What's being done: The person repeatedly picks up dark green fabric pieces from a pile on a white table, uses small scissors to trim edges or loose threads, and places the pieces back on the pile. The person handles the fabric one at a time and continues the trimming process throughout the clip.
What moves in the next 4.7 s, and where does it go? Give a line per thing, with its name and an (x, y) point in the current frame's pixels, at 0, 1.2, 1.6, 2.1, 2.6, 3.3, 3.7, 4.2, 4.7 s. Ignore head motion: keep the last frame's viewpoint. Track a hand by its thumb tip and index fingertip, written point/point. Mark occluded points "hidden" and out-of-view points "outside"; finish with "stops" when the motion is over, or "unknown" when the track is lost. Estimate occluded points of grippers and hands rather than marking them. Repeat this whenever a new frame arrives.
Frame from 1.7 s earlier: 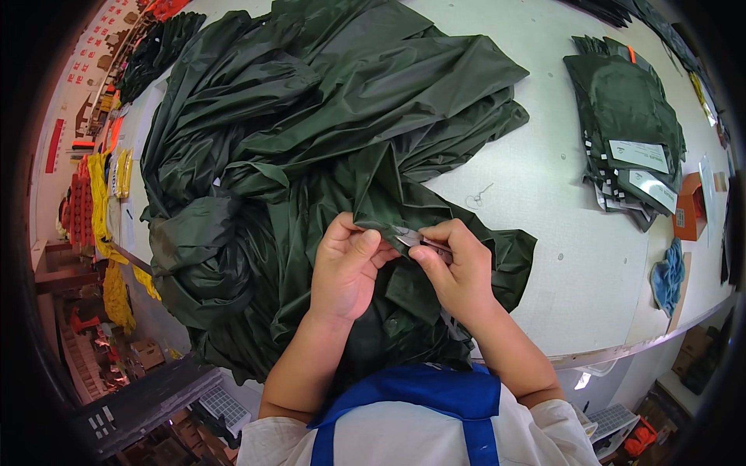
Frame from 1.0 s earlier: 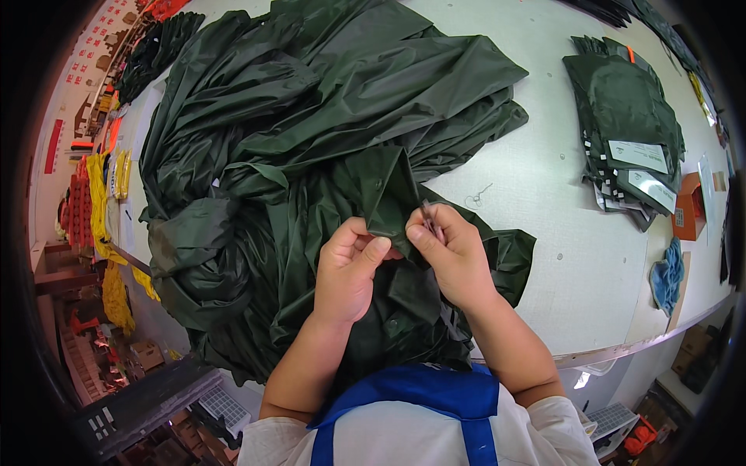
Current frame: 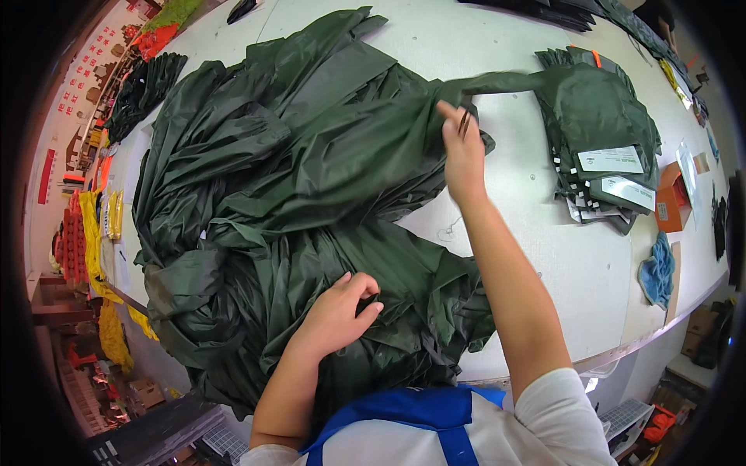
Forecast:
small thread snips: (464, 123) (522, 336) (528, 343) (463, 355) (467, 341) (465, 351) (458, 356) (441, 358) (576, 189)
dark green fabric piece: (390, 140) (424, 271) (417, 298) (432, 281) (432, 279) (430, 282) (431, 283) (434, 284) (430, 269)
left hand: (374, 303)/(371, 290) (381, 317)/(373, 299) (340, 306)/(333, 286) (376, 340)/(362, 318) (396, 344)/(392, 308) (377, 337)/(380, 306) (378, 342)/(380, 304) (392, 354)/(389, 320) (426, 363)/(427, 352)
right hand: (448, 123)/(442, 106) (477, 334)/(484, 308) (493, 334)/(510, 310) (419, 365)/(424, 338) (421, 346)/(423, 342) (455, 363)/(465, 336) (444, 369)/(460, 348) (431, 369)/(446, 349) (558, 182)/(542, 168)

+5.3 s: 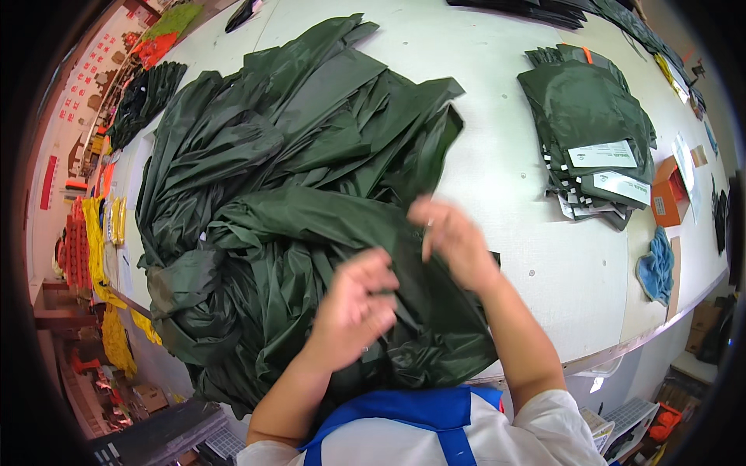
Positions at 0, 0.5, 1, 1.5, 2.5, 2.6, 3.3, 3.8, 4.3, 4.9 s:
small thread snips: (429, 227) (421, 342) (498, 173) (389, 203) (473, 247) (484, 242) (479, 256) (447, 132) (380, 296) (415, 273)
dark green fabric piece: (414, 151) (377, 241) (390, 269) (394, 266) hidden hidden hidden hidden hidden hidden
dark green fabric piece: hidden (394, 138) (394, 138) (384, 134) (355, 269) (364, 272) (359, 269) (370, 248) hidden hidden
dark green fabric piece: hidden hidden hidden hidden hidden hidden (385, 134) (385, 134) (363, 191) (354, 228)
left hand: (393, 314)/(379, 259) (347, 257)/(352, 250) (402, 353)/(411, 352) (378, 294)/(362, 256) (323, 269)/(318, 241) (321, 269)/(316, 241) (313, 235)/(325, 226) (419, 316)/(404, 314) (359, 251)/(331, 197) (351, 257)/(346, 259)
right hand: (433, 235)/(418, 216) (420, 342)/(401, 325) (479, 176)/(461, 173) (412, 232)/(400, 219) (451, 257)/(449, 254) (460, 249)/(456, 248) (467, 252)/(462, 271) (442, 135)/(431, 133) (386, 296)/(364, 276) (385, 296)/(393, 277)

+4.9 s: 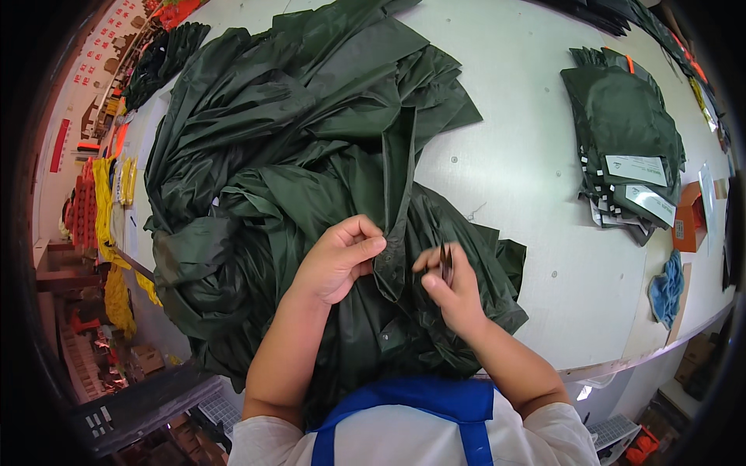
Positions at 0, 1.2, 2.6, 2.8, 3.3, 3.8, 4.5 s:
small thread snips: (446, 263) (474, 216) (441, 257) (427, 265) (432, 302) (429, 305) (479, 299)
dark green fabric piece: (390, 210) (388, 209) (381, 222) (386, 219) (387, 227) (385, 231) (384, 233)
left hand: (382, 240)/(376, 242) (346, 255)/(335, 244) (342, 287)/(321, 297) (349, 292)/(337, 306) (357, 292)/(345, 307) (366, 294)/(338, 267) (343, 314)/(359, 275)
right hand: (413, 285)/(423, 265) (459, 222)/(463, 224) (425, 259)/(419, 265) (422, 267)/(407, 272) (436, 274)/(423, 275) (425, 277)/(413, 251) (484, 306)/(479, 307)

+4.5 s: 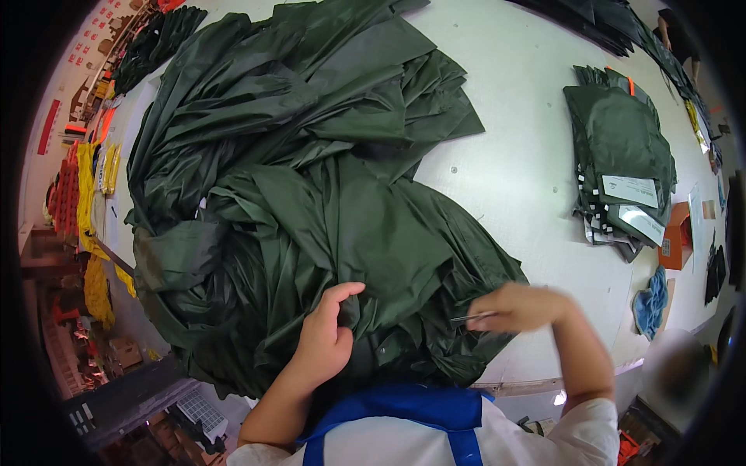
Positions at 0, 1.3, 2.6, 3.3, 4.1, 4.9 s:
small thread snips: (478, 316) hidden hidden (478, 201) (442, 317) (376, 267)
pile of dark green garments: (280, 181) (237, 221) (273, 135) (242, 227) stops
dark green fabric piece: hidden hidden (344, 254) (344, 254) (344, 254) (298, 330)
left hand: (338, 327)/(358, 288) (225, 250)/(207, 225) (336, 154)/(345, 123) (269, 274)/(282, 260) (303, 333)/(281, 300) (269, 335)/(277, 332)
right hand: (483, 323)/(476, 323) (424, 260)/(430, 251) (304, 246)/(299, 241) (459, 206)/(465, 204) (424, 321)/(428, 310) (360, 282)/(368, 288)

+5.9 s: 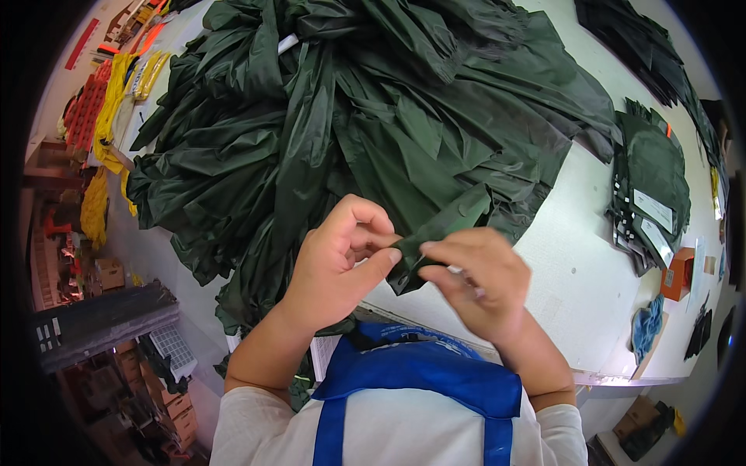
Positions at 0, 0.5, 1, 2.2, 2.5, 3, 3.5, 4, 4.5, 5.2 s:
small thread snips: (469, 280) (445, 300) (483, 254) (527, 198) (498, 174) (467, 168) (488, 129) (454, 185) (457, 157) (430, 168)
dark green fabric piece: (414, 204) (435, 201) (432, 197) (328, 209) (357, 190) (357, 190) hidden hidden hidden hidden
dark green fabric piece: hidden hidden hidden (460, 167) (460, 167) (422, 126) (421, 131) (406, 122) (402, 125) (396, 124)
left hand: (393, 254)/(384, 229) (411, 254)/(417, 245) (419, 253)/(424, 241) (303, 283)/(311, 274) (371, 268)/(360, 259) (445, 181)/(422, 148) (402, 160)/(411, 152) stops
right hand: (441, 261)/(441, 243) (437, 287)/(439, 274) (466, 269)/(487, 245) (504, 197)/(508, 189) (498, 184)/(499, 155) (450, 173)/(451, 172) (466, 133)/(463, 143) (438, 174)/(437, 160) (430, 163)/(434, 159) (425, 182)/(439, 167)

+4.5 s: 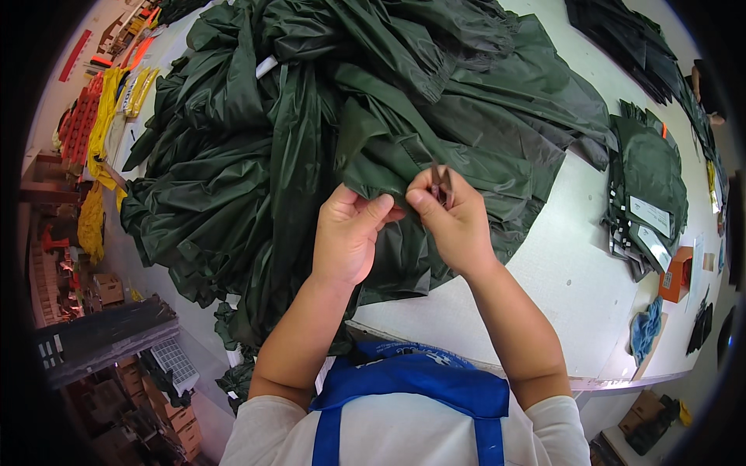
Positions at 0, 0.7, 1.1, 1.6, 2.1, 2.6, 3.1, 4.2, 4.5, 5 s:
small thread snips: (442, 188) (415, 199) (501, 215) (517, 221) (561, 240) (542, 263) (536, 266) (496, 314) (496, 310) (521, 317)
dark green fabric piece: (385, 154) (379, 152) (356, 173) (361, 174) (361, 174) hidden hidden hidden hidden hidden
dark green fabric piece: hidden hidden (483, 180) (483, 180) (508, 198) (463, 214) (469, 231) (485, 238) (487, 246) (486, 250)
left hand: (386, 198)/(385, 181) (386, 199)/(388, 186) (308, 205)/(305, 180) (450, 252)/(461, 220) (485, 217)/(484, 206) (377, 196)/(395, 187) (425, 271)/(403, 208) (452, 270)/(461, 265) (461, 282)/(466, 274) (452, 270)/(451, 274)
right hand: (414, 194)/(418, 191) (410, 214)/(424, 197) (488, 219)/(485, 197) (514, 218)/(519, 205) (531, 235)/(538, 207) (529, 267)/(528, 258) (507, 256)/(513, 246) (491, 278)/(498, 268) (498, 285)/(499, 278) (490, 320)/(502, 303)

